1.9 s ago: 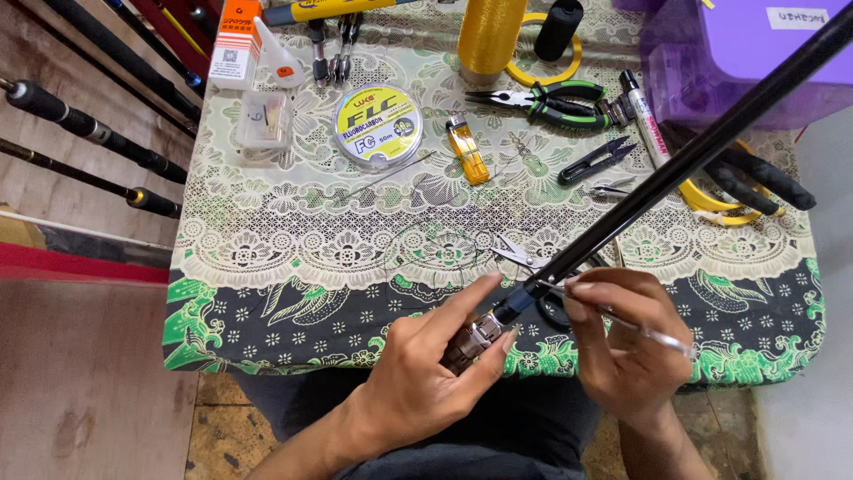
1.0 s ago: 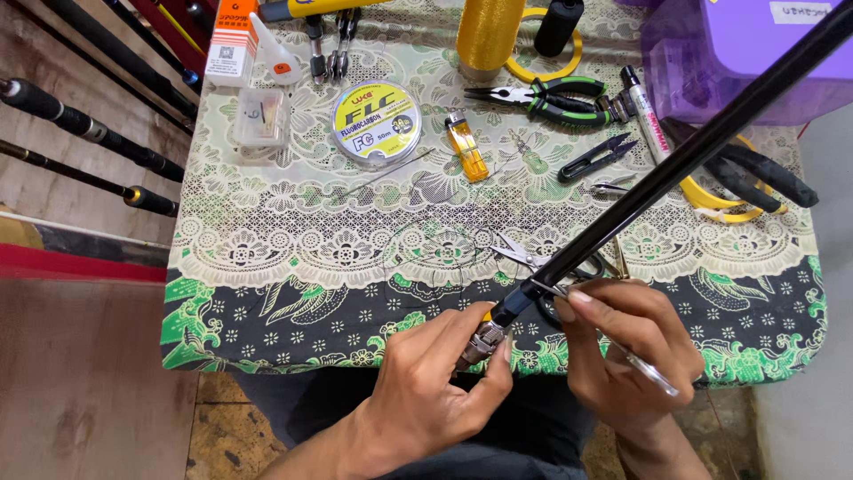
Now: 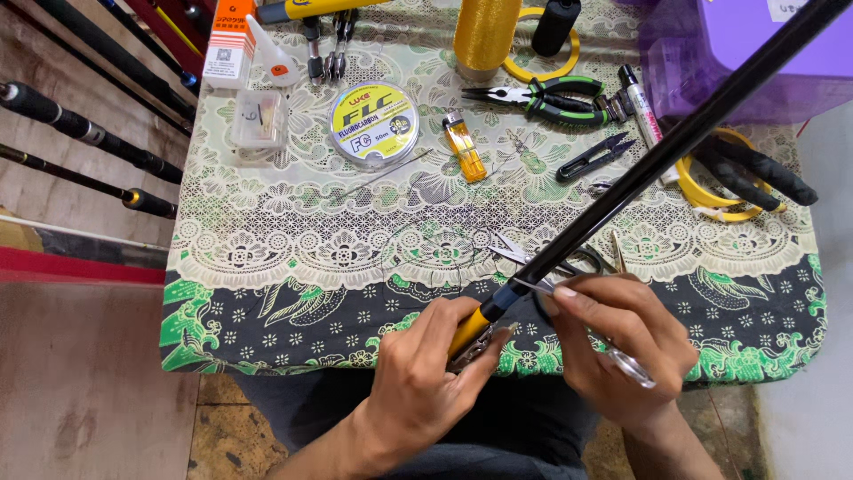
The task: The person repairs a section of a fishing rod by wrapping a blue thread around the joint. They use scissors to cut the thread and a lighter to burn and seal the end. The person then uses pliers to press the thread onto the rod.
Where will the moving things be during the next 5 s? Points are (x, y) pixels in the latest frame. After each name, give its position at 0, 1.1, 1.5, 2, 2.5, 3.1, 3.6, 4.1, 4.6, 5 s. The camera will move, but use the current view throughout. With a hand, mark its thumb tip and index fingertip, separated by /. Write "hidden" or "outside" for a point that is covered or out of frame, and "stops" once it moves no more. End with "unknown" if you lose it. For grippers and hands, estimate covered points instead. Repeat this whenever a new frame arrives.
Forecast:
black and yellow fishing rod: (606, 204) (604, 193) (602, 179) (598, 183) (614, 205) (593, 196) (607, 204) (586, 176) (613, 206) (594, 191)
silver metal scissors: (596, 337) (588, 323) (572, 339) (583, 336) (599, 342) (604, 346) (597, 349) (588, 340) (598, 341) (548, 354)
left hand: (505, 334)/(478, 312) (500, 321)/(487, 300) (491, 309)/(476, 289) (485, 307)/(482, 282) (515, 333)/(494, 328) (497, 316)/(483, 301) (493, 331)/(491, 306) (482, 314)/(472, 293) (495, 329)/(491, 307) (479, 316)/(467, 292)
right hand: (553, 293)/(562, 298) (553, 281)/(565, 278) (538, 284)/(536, 275) (538, 284)/(541, 278) (552, 294)/(566, 294) (548, 295)/(555, 294) (552, 298)/(563, 298) (537, 288)/(537, 281) (558, 298)/(573, 298) (537, 296)/(529, 290)

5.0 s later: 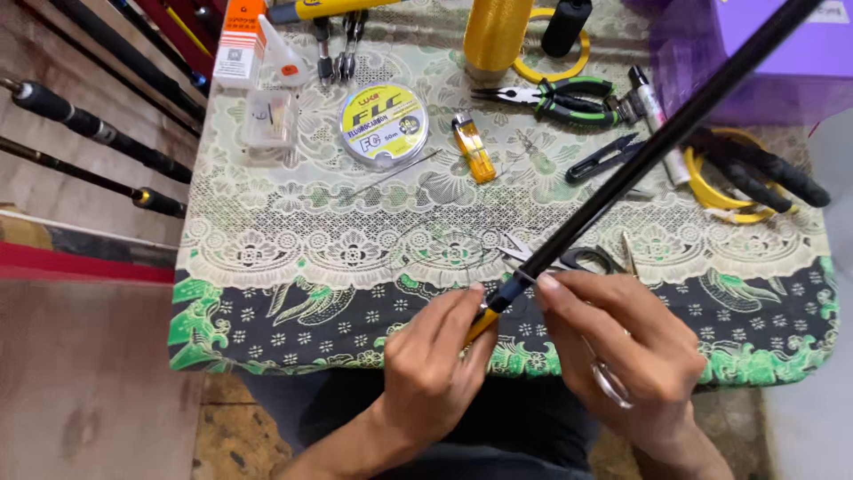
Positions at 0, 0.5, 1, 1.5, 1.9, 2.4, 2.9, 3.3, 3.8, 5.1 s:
black and yellow fishing rod: (608, 193) (592, 194) (580, 191) (562, 185) (573, 185) (601, 205) (598, 212) (600, 219) (601, 222) (551, 193)
silver metal scissors: (590, 353) (661, 268) (659, 280) stops
black-handled pliers: (753, 167) (753, 167) (753, 167) (736, 163) (757, 170) (660, 354) (586, 364) (576, 370) (575, 372) (708, 221)
left hand: (490, 317)/(478, 293) (485, 317)/(474, 290) (481, 318)/(466, 299) (484, 322)/(477, 270) (494, 324)/(488, 272) (508, 333)/(515, 303) (517, 301)/(525, 329) (517, 304)/(523, 341) (520, 307)/(526, 345) (485, 311)/(480, 264)
right hand: (551, 298)/(544, 292) (645, 261)/(658, 269) (640, 253)/(644, 248) (719, 179)/(746, 154) (749, 186)/(773, 160) (612, 347)/(637, 355) (552, 373)/(590, 383) (546, 374)/(550, 374) (548, 378)/(549, 376) (680, 241)/(710, 249)

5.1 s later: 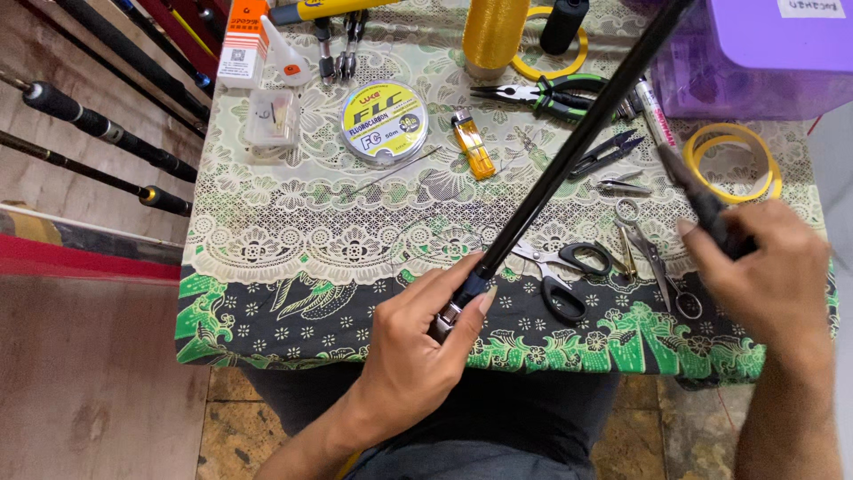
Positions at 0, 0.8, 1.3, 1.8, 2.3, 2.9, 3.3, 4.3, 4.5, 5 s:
black and yellow fishing rod: (549, 181) (560, 184) (597, 206) (581, 183) (576, 178) (563, 189) (545, 181) (547, 190) stops
black-handled pliers: (709, 209) (729, 159) stops
gold and silver nail clipper: (628, 255) (628, 255) (628, 255) (630, 255) (640, 243) (582, 267) (564, 274) (547, 293) (547, 297) (545, 300)
left hand: (485, 298)/(480, 252) (490, 305)/(478, 262) (476, 306)/(474, 264) (492, 281)/(485, 251) (509, 291)/(471, 255) (483, 271)/(490, 276) (488, 268)/(494, 278) (494, 287)/(506, 296) stops
right hand: (683, 231)/(713, 238) (731, 163)/(738, 152) (626, 258)/(620, 231) (620, 271)/(623, 257) (630, 265)/(646, 259) (583, 292)/(588, 295) (571, 298)/(566, 296) (535, 328)/(587, 306) (538, 331)/(587, 309) (537, 329)/(576, 308)

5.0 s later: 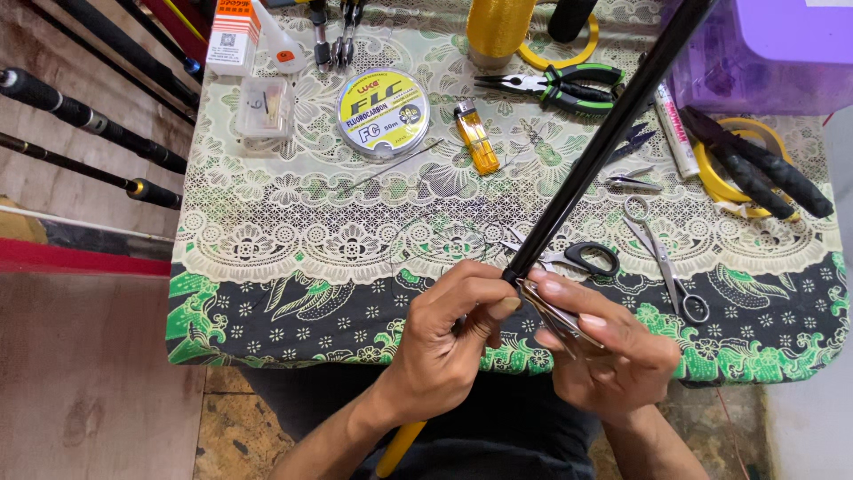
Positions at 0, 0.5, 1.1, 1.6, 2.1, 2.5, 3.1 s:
black and yellow fishing rod: (562, 200) (565, 200) (533, 185) (553, 176) (591, 247) (595, 257) (608, 237)
gold and silver nail clipper: (557, 317) (558, 318) (627, 287) (634, 257) (625, 265) (617, 274) (617, 274)
left hand: (503, 301)/(516, 311) (502, 301)/(517, 314) (497, 283)/(502, 277) (477, 289)/(493, 251) (477, 326)/(452, 251) (464, 364)/(425, 252) (288, 292)/(271, 248)
right hand: (545, 342)/(589, 323) (545, 342)/(595, 326) (602, 321)/(679, 295) (613, 259)/(645, 215) (652, 236)/(589, 223) (725, 195)/(653, 226) (842, 199)/(783, 199)

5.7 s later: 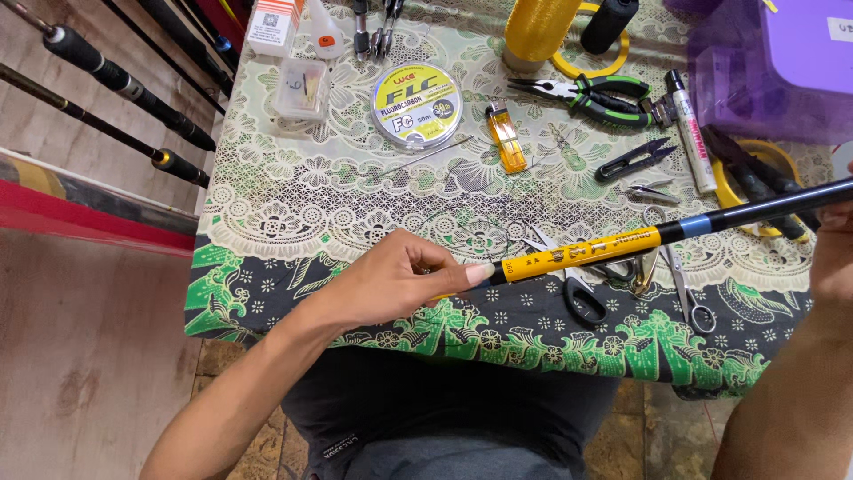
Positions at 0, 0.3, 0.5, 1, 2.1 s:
black and yellow fishing rod: (706, 223) (704, 225) (677, 216) (656, 208) (662, 251)
left hand: (486, 275)/(431, 302) (485, 279)/(451, 305) (462, 299)/(445, 280) (418, 273)/(400, 262) (393, 401)/(344, 414)

